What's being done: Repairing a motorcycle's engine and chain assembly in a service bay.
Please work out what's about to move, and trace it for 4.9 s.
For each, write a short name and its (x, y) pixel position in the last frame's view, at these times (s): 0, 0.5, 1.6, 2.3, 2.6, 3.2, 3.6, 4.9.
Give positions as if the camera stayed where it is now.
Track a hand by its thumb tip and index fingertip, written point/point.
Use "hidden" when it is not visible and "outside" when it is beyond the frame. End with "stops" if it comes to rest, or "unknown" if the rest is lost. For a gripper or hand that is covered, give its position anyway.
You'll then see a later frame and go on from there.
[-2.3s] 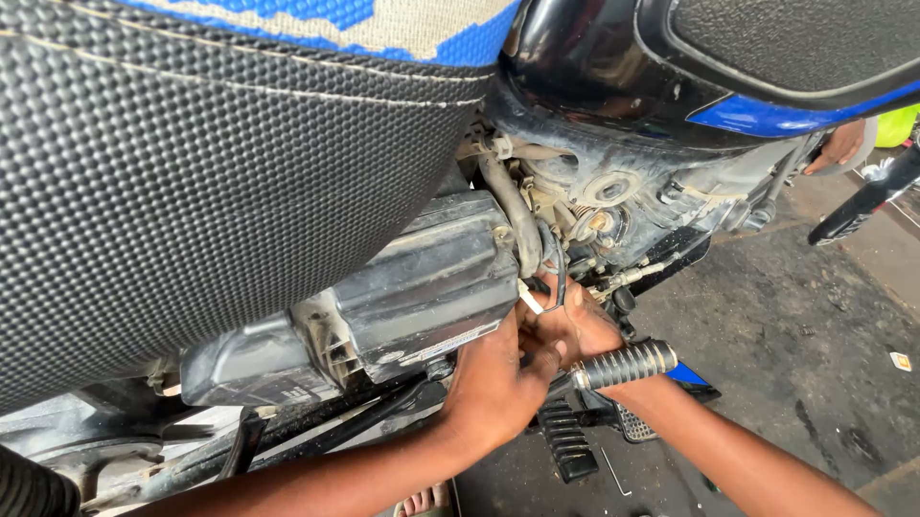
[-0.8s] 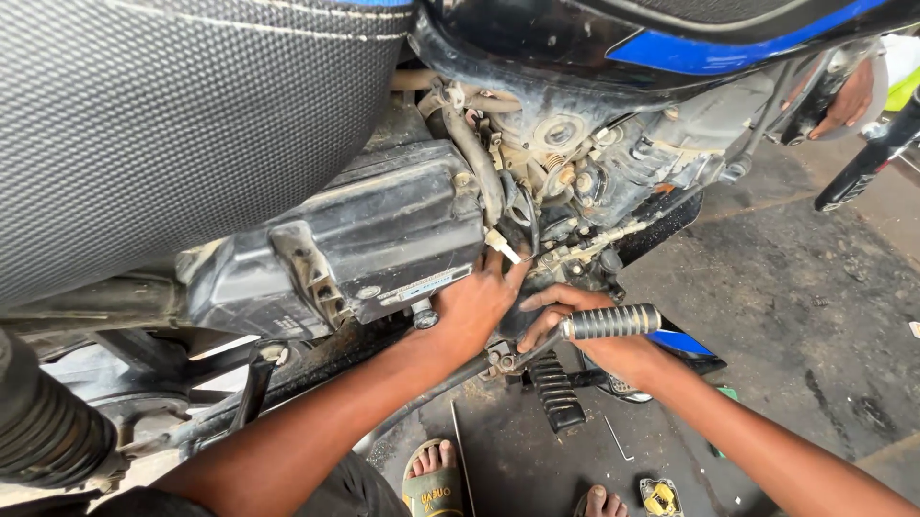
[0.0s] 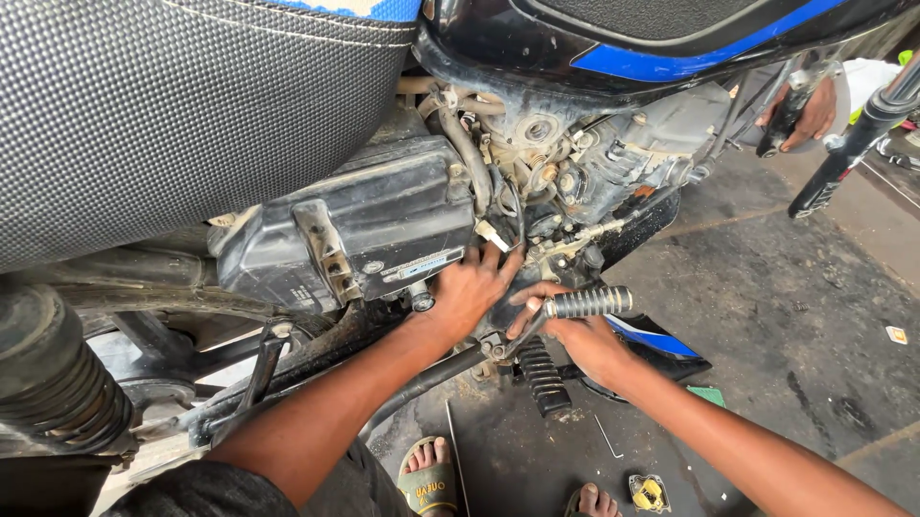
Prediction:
left hand: (480, 284)/(519, 242) (480, 279)/(518, 239) (527, 298)/(531, 263) (514, 294)/(531, 279) (527, 305)/(561, 282) (529, 509)/(565, 475) (483, 467)/(527, 465) unknown
right hand: (529, 304)/(511, 306) (528, 302)/(511, 304) (531, 296)/(521, 308) (529, 307)/(538, 298) (555, 314)/(564, 309) (634, 358)/(619, 345) (624, 453)/(622, 446) (630, 480)/(636, 451)

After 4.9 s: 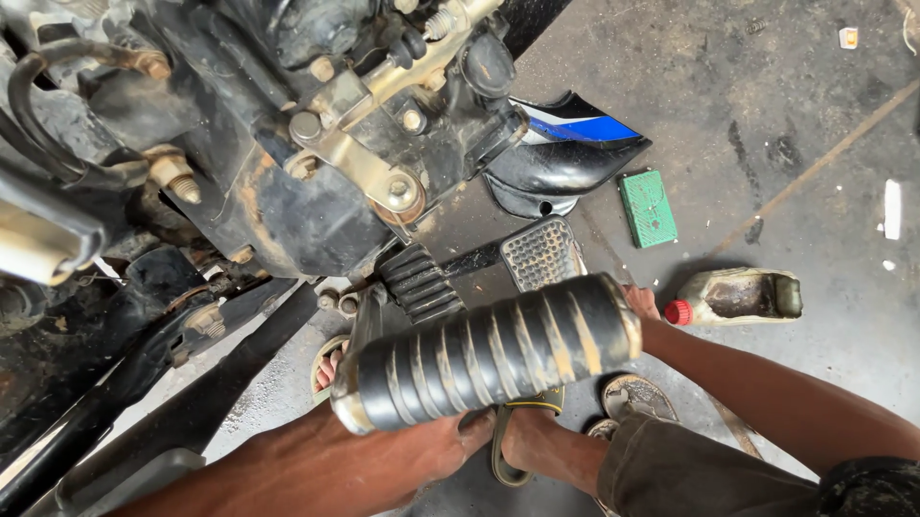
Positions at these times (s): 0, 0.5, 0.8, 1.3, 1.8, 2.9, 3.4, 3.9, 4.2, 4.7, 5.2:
long screwdriver with green handle: (413, 434) (413, 434) (413, 434) (413, 434) (413, 434) (402, 395) outside (685, 462) (734, 319) (743, 297) (760, 229)
right hand: (593, 330)/(596, 296) (578, 327)/(579, 298) (571, 347)/(572, 324) (577, 330)/(578, 308) (530, 368)/(532, 361) (428, 411)/(433, 391) (509, 464)/(502, 445) (695, 411)/(727, 397) (814, 322)/(821, 305) (860, 302)/(860, 315) (896, 262)/outside

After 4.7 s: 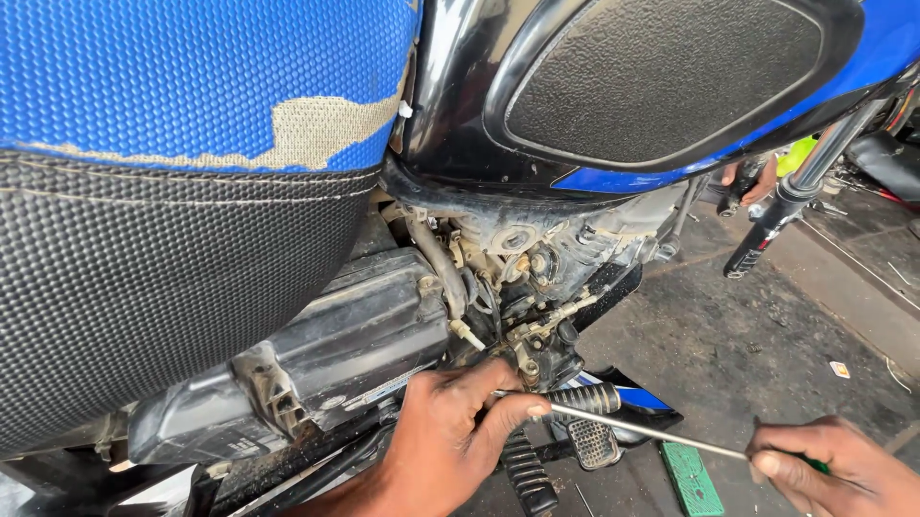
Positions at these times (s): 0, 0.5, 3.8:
long screwdriver with green handle: (676, 438) (687, 400) (510, 487)
left hand: (537, 397)/(521, 401) (513, 369)/(502, 404) (442, 349)/(480, 383)
right hand: (761, 458)/(769, 471) (782, 435)/(805, 401) unknown

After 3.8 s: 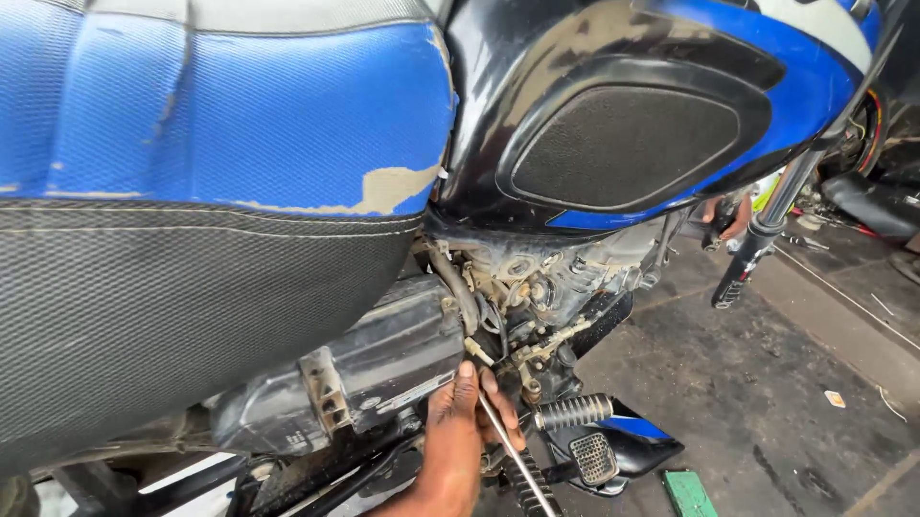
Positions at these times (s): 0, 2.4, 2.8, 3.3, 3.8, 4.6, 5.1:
long screwdriver with green handle: (526, 474) (536, 435) (533, 445) (537, 452) (538, 445) (545, 437) (544, 433)
left hand: (462, 365)/(496, 393) (474, 346)/(508, 373) stops

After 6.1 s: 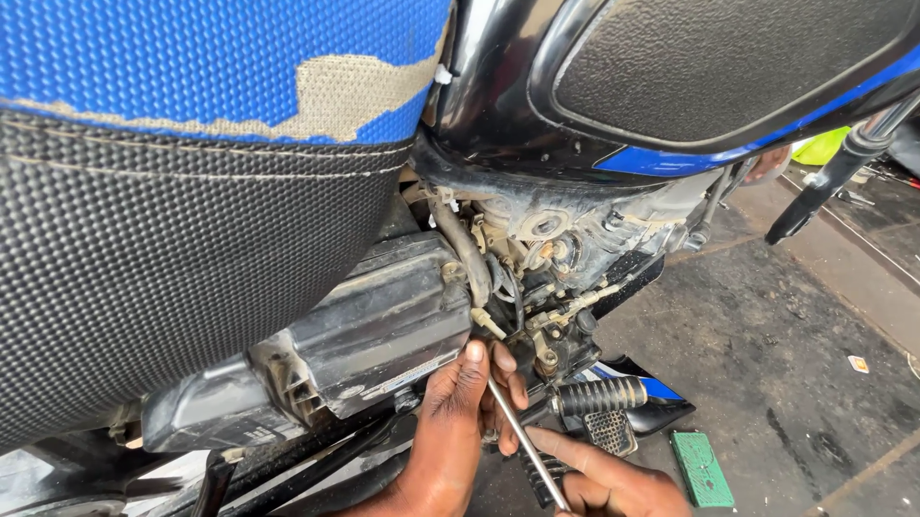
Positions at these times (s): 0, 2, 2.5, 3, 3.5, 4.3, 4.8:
long screwdriver with green handle: (535, 457) (532, 458) (543, 452) (550, 450) stops

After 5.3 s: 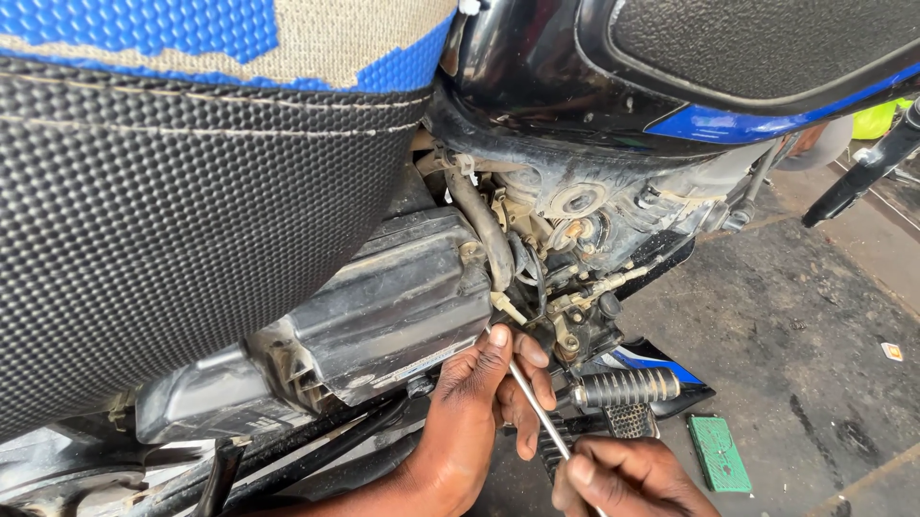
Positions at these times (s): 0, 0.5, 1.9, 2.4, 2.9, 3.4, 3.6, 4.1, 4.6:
right hand: (576, 468)/(575, 500) (580, 462)/(568, 484) (578, 466)/(554, 480) (575, 464)/(563, 485) (568, 480)/(553, 448) (568, 467)/(579, 472) (574, 450)/(570, 484) (574, 442)/(571, 488) (565, 438)/(550, 459)

